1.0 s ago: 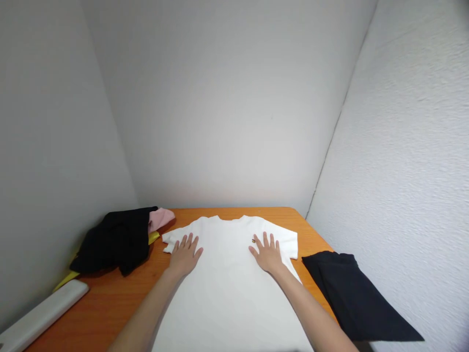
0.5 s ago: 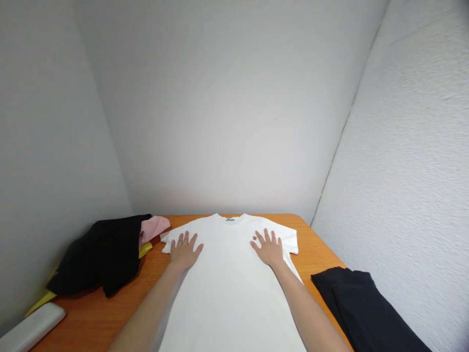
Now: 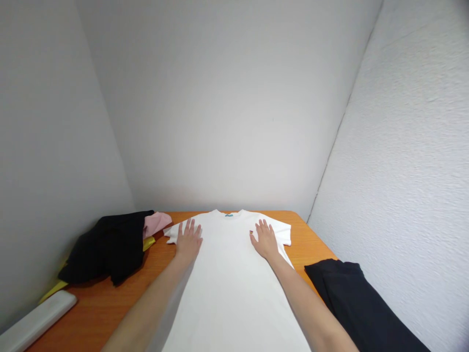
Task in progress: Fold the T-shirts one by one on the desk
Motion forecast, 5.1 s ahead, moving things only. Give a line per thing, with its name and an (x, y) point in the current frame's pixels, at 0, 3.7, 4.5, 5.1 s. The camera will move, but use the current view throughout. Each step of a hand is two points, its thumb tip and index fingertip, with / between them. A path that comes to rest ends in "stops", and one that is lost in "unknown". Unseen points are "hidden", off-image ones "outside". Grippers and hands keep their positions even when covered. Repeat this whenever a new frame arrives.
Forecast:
white T-shirt: (232, 274) (211, 293) (214, 277) (216, 266)
left hand: (203, 240)/(202, 228) outside/(201, 344) (185, 234)/(181, 247) (190, 226)/(186, 227)
right hand: (251, 236)/(257, 226) (223, 236)/(225, 227) (203, 243)/(213, 228) (203, 244)/(213, 227)

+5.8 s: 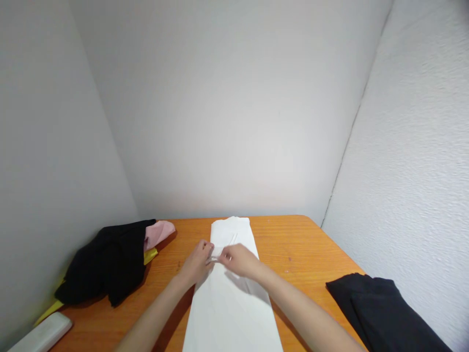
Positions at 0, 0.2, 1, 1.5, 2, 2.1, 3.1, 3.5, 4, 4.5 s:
white T-shirt: (230, 284) (231, 284) (227, 299) (230, 320) (230, 344) (229, 341) outside (239, 323) (251, 333) (458, 349)
left hand: (209, 265)/(215, 252) (207, 261)/(214, 256) (201, 273)/(215, 264) (212, 300)/(220, 280) outside/(213, 331) outside unknown
right hand: (219, 261)/(221, 263) (225, 235)/(223, 231) (214, 250)/(212, 238) (227, 280)/(231, 257) outside/(249, 328) outside outside (276, 292)/(285, 301) (298, 334)/(298, 337) outside

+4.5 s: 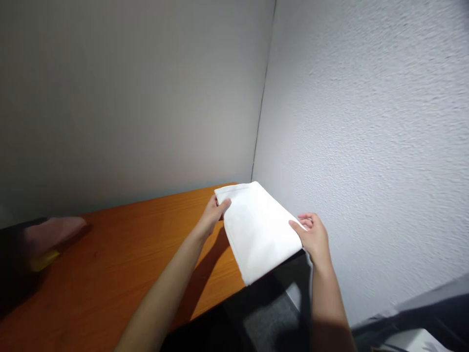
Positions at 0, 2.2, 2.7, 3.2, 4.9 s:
white T-shirt: (258, 230) (247, 246) stops
black T-shirt with white logo: (12, 262) (59, 202) (169, 265) (167, 269) outside
left hand: (232, 199)/(226, 197) (80, 240)/(85, 233) outside/(121, 336) unknown

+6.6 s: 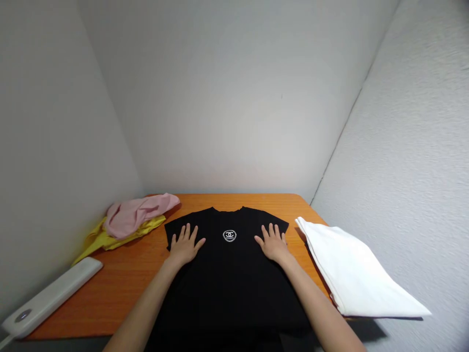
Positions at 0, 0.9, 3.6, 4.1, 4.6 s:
black T-shirt with white logo: (229, 274) (231, 266) (222, 270) (220, 271) (226, 265)
left hand: (204, 239)/(196, 228) (226, 231)/(220, 219) unknown
right hand: (256, 237)/(264, 227) (240, 229)/(246, 217) (206, 204)/(208, 202) (218, 221)/(221, 212) (218, 220)/(227, 208)

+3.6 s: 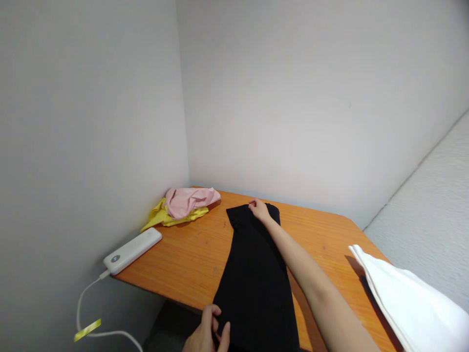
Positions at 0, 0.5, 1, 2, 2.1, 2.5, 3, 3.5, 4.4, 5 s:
black T-shirt with white logo: (256, 274) (254, 274) (265, 270) (260, 261) (261, 263) (272, 251) (263, 266) (262, 269) (265, 275) (269, 278)
right hand: (247, 205)/(249, 203) (257, 224)/(260, 216) (257, 223)/(265, 214) (251, 227)/(256, 215) (250, 228)/(254, 218) (240, 286)/(238, 261) (254, 217)/(253, 210) (256, 213)/(255, 208) (275, 259)/(278, 241) (283, 303)/(280, 268)

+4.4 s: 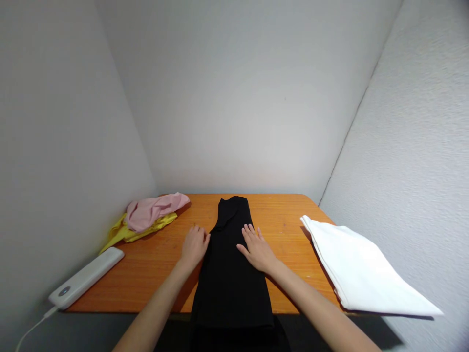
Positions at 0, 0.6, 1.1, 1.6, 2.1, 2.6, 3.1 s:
black T-shirt with white logo: (232, 262) (232, 263) (236, 263) (241, 280) (243, 261) (244, 263) (259, 269)
left hand: (210, 234)/(208, 238) (214, 259)/(218, 250) (193, 319)/(219, 289) (207, 274)/(211, 281) (228, 250)/(223, 236) (235, 266)/(233, 253) (235, 247)/(226, 244)
right hand: (238, 245)/(242, 229) (243, 281)/(242, 252) (285, 320)/(257, 288) (283, 285)/(280, 300) (260, 253)/(267, 246) (255, 278)/(262, 255) (278, 286)/(279, 284)

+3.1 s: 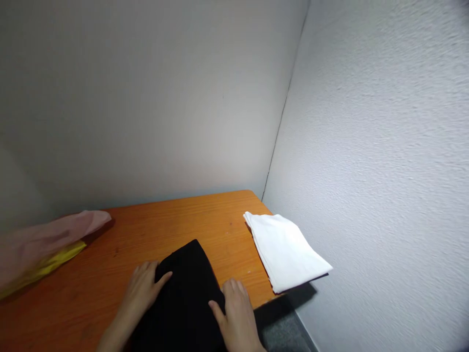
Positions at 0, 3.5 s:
black T-shirt with white logo: (186, 298) (260, 254)
pink T-shirt: (44, 241) (189, 275)
left hand: (170, 270)/(161, 267) outside
right hand: (218, 300)/(219, 297) (174, 330)/(184, 292)

